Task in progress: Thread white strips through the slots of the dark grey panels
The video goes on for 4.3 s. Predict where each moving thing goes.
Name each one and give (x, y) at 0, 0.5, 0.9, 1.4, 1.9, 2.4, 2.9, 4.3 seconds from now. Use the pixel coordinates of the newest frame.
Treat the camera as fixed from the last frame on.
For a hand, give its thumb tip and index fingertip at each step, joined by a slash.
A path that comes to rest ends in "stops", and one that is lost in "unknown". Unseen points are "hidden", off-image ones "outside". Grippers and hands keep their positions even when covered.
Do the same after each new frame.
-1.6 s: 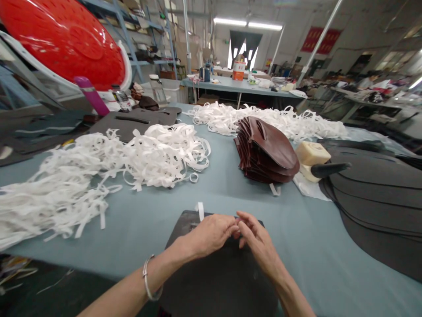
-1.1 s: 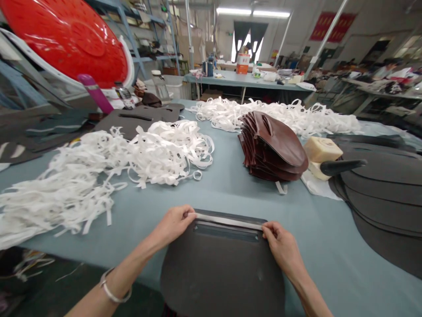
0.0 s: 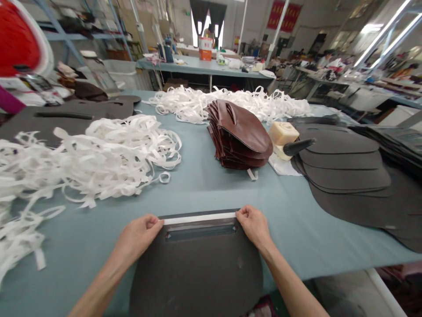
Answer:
dark grey slotted panel: (198, 267) (193, 264) (184, 265) (185, 270) (192, 277) (187, 279) (192, 276) (157, 262)
long white strip: (200, 217) (201, 218) (211, 223) (191, 221) (203, 225) (188, 220) (203, 225) (208, 227)
left hand: (163, 219)/(158, 226) (172, 234)/(180, 219) (164, 232)/(168, 218) (164, 229)/(171, 211) (163, 232)/(172, 214) (165, 234)/(175, 218) (190, 233)/(194, 221) (42, 265)/(57, 261)
right hand: (240, 212)/(240, 217) (209, 226)/(206, 222) (184, 216)/(182, 216) (196, 229)/(191, 224) (240, 231)/(232, 230) (198, 233)/(190, 221) (243, 233)/(238, 230) (153, 246)/(159, 246)

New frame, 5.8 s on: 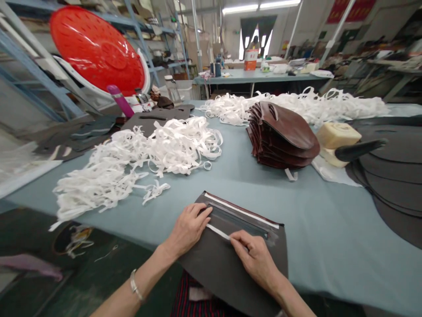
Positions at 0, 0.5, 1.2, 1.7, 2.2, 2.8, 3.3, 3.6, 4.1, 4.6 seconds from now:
white strip: (221, 233) (228, 236) (239, 238) (234, 228) (235, 230) (234, 230) (235, 228) (236, 227) (236, 225) (239, 225)
left hand: (209, 218)/(214, 208) (207, 214)/(212, 205) (221, 230)/(216, 243) (208, 218)/(208, 222) (205, 215)/(205, 216) (200, 222)/(203, 221) (202, 217)/(203, 215) (202, 214)/(203, 211) (202, 214)/(204, 211) (207, 229)/(215, 217)
right hand: (234, 239)/(229, 244) (237, 237)/(230, 236) (261, 240)/(255, 236) (265, 238)/(261, 238) (264, 242)/(261, 237) (263, 241)/(266, 249) (266, 240)/(267, 246) (267, 237)/(268, 244) (267, 235)/(269, 243) (273, 237)/(273, 244)

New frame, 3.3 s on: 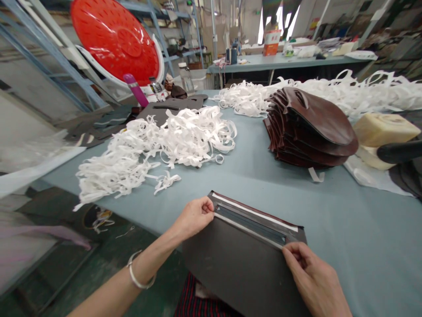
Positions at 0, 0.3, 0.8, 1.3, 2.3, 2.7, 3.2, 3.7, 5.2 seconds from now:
dark grey slotted panel: (243, 255) (243, 255) (243, 255) (243, 255) (241, 254) (236, 244) (237, 240) (236, 244) (234, 245)
white strip: (248, 231) (249, 229) (248, 228) (251, 228) (239, 225) (239, 217) (252, 227) (239, 218) (236, 217)
left hand: (211, 215)/(213, 213) (211, 212)/(213, 208) (211, 211)/(213, 208) (217, 228)/(226, 216) (210, 211)/(205, 193) (208, 202)/(206, 191) (211, 208)/(216, 198) (215, 211)/(222, 204) (229, 224)/(234, 216)
right hand: (284, 250)/(284, 256) (285, 245)/(285, 253) (285, 243)/(286, 252) (292, 247)/(291, 255) (255, 231)/(252, 229) (257, 229)/(259, 233) (224, 205)/(218, 203) (255, 235)/(245, 227) (242, 226)/(234, 222)

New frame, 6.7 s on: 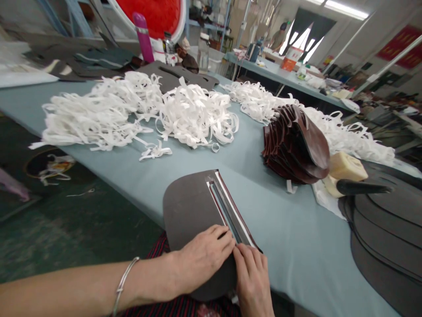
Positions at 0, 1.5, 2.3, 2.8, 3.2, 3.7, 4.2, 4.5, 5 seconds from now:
dark grey slotted panel: (204, 227) (226, 234) (233, 207) stops
white strip: (223, 214) (227, 221) (216, 203) stops
white strip: hidden hidden hidden (197, 175) (206, 176) (219, 194) (215, 198) (218, 207) (227, 224)
small tangle of white strips: (154, 151) (154, 151) (163, 151) (191, 176) (182, 162) (162, 140) stops
left hand: (228, 253)/(236, 246) (214, 212)/(221, 195) (167, 153)/(169, 149) (191, 178)/(194, 176) (181, 159)/(183, 160) (169, 141)/(168, 136) (207, 167)/(207, 169) (189, 142)/(192, 139) (202, 210)/(199, 220)
right hand: (241, 262)/(232, 248) (248, 262)/(240, 257) (212, 233)/(215, 222) (197, 177)/(199, 181) (219, 188)/(222, 194) (226, 206)/(229, 210) (222, 214)/(223, 220) (221, 219)/(221, 228) (251, 240)/(251, 250)

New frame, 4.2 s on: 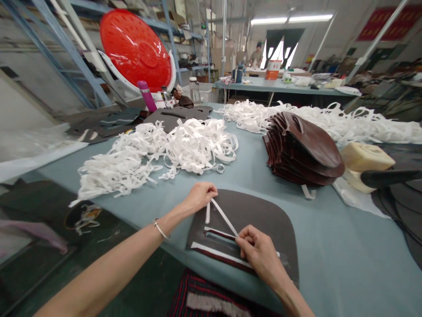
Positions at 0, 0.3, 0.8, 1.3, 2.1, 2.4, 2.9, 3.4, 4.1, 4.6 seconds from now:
dark grey slotted panel: (244, 229) (244, 229) (244, 229) (244, 229) (244, 229) (244, 229) (244, 229) (244, 229) (225, 215) (224, 218)
white strip: (228, 222) (233, 231) (246, 249) (232, 240) (232, 237) (232, 236) (234, 237) (222, 230) (219, 230) (234, 242)
left hand: (215, 191)/(216, 192) (194, 171)/(196, 168) (217, 238)/(216, 249) (199, 223)/(196, 228) (198, 222)/(198, 226) (200, 223)/(200, 224) (202, 246)/(211, 229) (198, 238)/(208, 223) (198, 233)/(201, 224) (197, 232)/(201, 218)
right hand: (238, 238)/(240, 245) (239, 245)/(240, 255) (276, 264)/(280, 277) (265, 252)/(266, 259) (266, 251)/(267, 259) (268, 250)/(268, 258) (272, 253)/(271, 259) (242, 242)/(234, 237) (234, 230)/(233, 235) (206, 221)/(198, 221)

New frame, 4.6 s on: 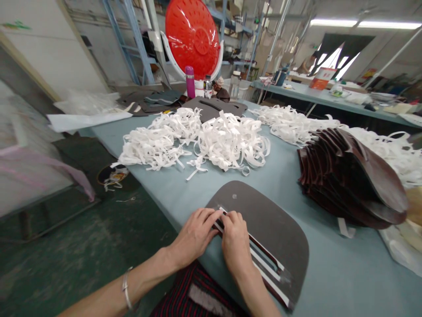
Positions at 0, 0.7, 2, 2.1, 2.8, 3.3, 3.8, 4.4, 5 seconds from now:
white strip: (255, 255) (244, 244) (246, 249) (246, 250) (244, 247) (251, 252) stops
left hand: (217, 230)/(224, 217) (217, 230)/(224, 219) (236, 246)/(241, 237) (236, 248)/(241, 237) (241, 257)/(243, 243) (247, 261)/(250, 251) (246, 264)/(258, 262) (250, 274)/(261, 267) (251, 275)/(264, 261)
right hand: (227, 222)/(219, 219) (266, 270)/(257, 264) (266, 275)/(260, 277) (266, 273)/(261, 276) (262, 253)/(269, 266) (291, 280)/(289, 286) (289, 282)/(288, 288) (274, 280)/(272, 286) (292, 287)/(295, 292)

